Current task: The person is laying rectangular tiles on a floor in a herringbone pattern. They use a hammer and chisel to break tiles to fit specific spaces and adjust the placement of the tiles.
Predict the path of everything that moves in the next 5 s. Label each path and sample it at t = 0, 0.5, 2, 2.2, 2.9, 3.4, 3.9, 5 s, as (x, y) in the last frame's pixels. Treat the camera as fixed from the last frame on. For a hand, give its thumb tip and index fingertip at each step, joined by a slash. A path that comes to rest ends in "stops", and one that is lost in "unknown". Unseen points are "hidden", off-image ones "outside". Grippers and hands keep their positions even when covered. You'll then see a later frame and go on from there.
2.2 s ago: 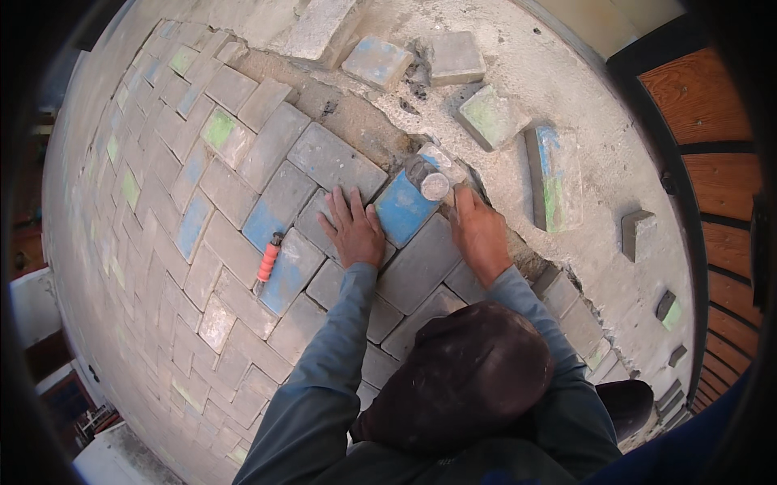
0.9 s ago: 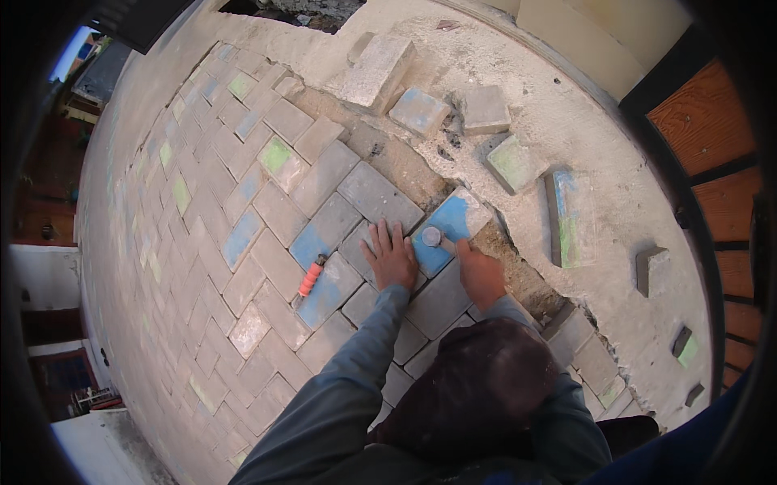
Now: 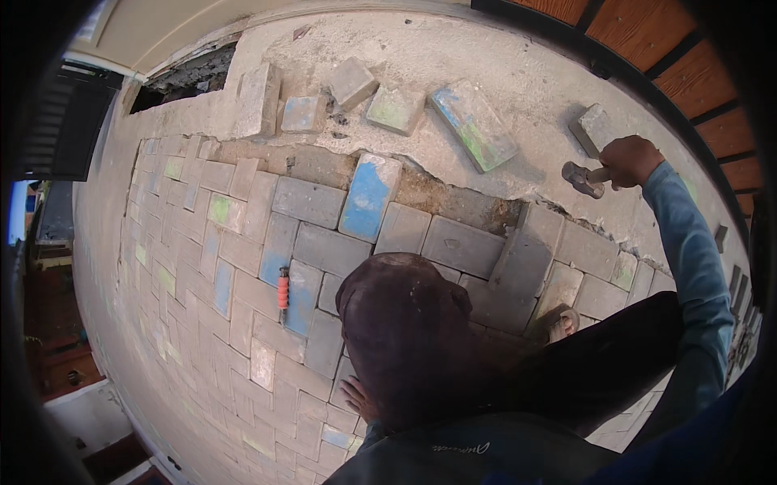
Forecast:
small sledge hammer with wooden handle: (592, 177) (574, 167) (501, 219) (501, 214) (589, 132) (588, 151) (587, 153) (567, 161)
left hand: (365, 377)/(339, 376) (340, 386)/(322, 389) (307, 327)/(298, 334) (311, 322)/(302, 329) (307, 298)/(298, 299) (315, 273)/(306, 275) (286, 234)/(284, 242) (328, 119)/(294, 97)
right hand: (616, 181)/(620, 176) (582, 166)/(586, 157) (492, 248)/(505, 246) (504, 230)/(518, 228) (598, 149)/(609, 154) (595, 177)/(599, 173) (590, 173)/(593, 166) (590, 176)/(580, 161)

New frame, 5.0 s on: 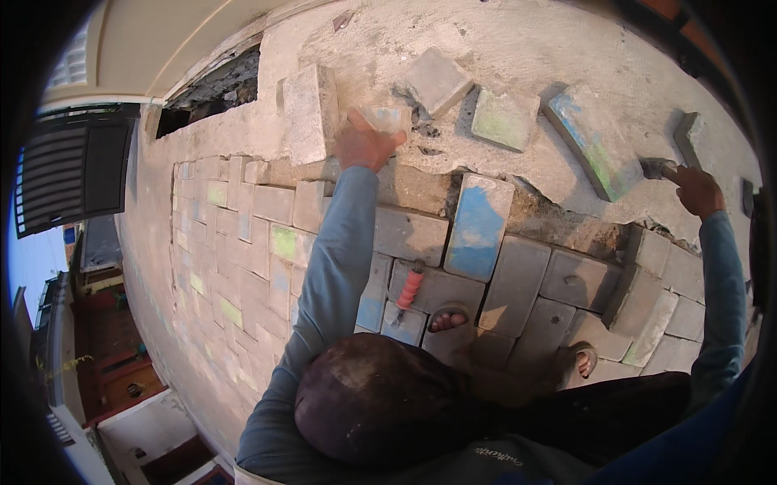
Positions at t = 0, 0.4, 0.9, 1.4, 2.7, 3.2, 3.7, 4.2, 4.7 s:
small sledge hammer with wooden handle: (663, 171) (665, 170) (662, 172) (666, 173) (669, 179) (670, 185) (658, 182) (515, 152) (422, 125)
chisel with orange grip: (409, 291) (409, 291) (409, 291) (409, 291) (409, 291) (400, 279) (374, 152) (409, 138) (416, 131)
half paver with blue paint patch: (384, 122) (420, 188) (428, 190) (414, 191) (340, 251) stops
left hand: (402, 135)/(350, 111) (435, 201)/(390, 178) (448, 211)/(406, 183) (432, 208)/(382, 170) (399, 134)/(377, 121) (412, 290)/(393, 275) (404, 154)/(395, 146) (443, 138)/(425, 129) (447, 135)/(429, 126)
right hand: (685, 190)/(675, 173) (686, 187)/(679, 171) (684, 190)/(679, 174) (685, 193)/(682, 176) (683, 203)/(684, 184) (684, 210)/(689, 197) (650, 214)/(651, 227) (528, 201)/(522, 200) (443, 156)/(471, 142)

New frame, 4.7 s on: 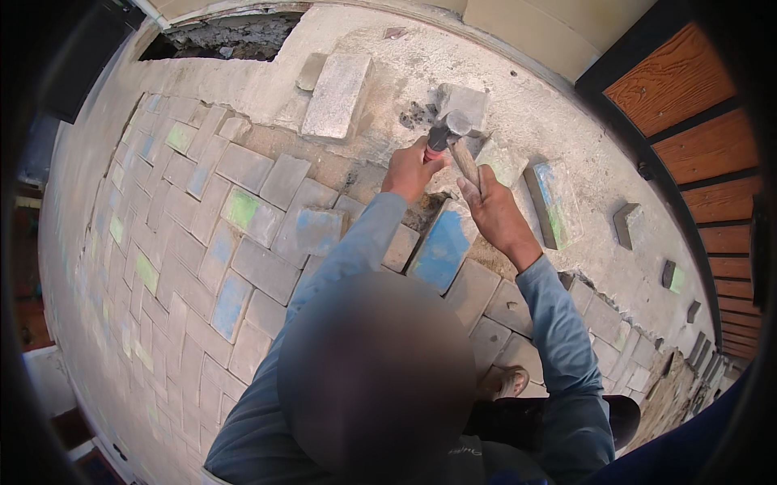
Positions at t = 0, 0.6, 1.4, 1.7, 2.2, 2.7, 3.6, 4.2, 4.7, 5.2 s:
small sledge hammer with wooden handle: (460, 145) (547, 129) (473, 145) (742, 218) (679, 115) (503, 161) (524, 197) (518, 202) (506, 202) (503, 176)
chisel with orange grip: (433, 149) (430, 156) (428, 160) (431, 168) (425, 165) (411, 185) (405, 207) (382, 111) (386, 115) (402, 144)
broken pale concrete chunk: hidden hidden hidden hidden hidden hidden (347, 208) (407, 123) (409, 114) (409, 114)
left hand: (448, 163)/(432, 151) (444, 168)/(431, 155) (439, 171)/(428, 154) (442, 178)/(432, 163) (440, 173)/(429, 158) (419, 193)/(410, 183) (402, 222)/(400, 202) (403, 113)/(392, 115) (396, 108)/(393, 106) (429, 142)/(413, 148)
right hand: (471, 173)/(487, 172) (500, 162)/(510, 157) (472, 191)/(481, 200) (638, 165)/(605, 159) (605, 138)/(576, 147) (488, 206)/(489, 213) (508, 226)/(504, 226) (505, 230)/(504, 237) (494, 232)/(495, 239) (491, 212)/(485, 217)

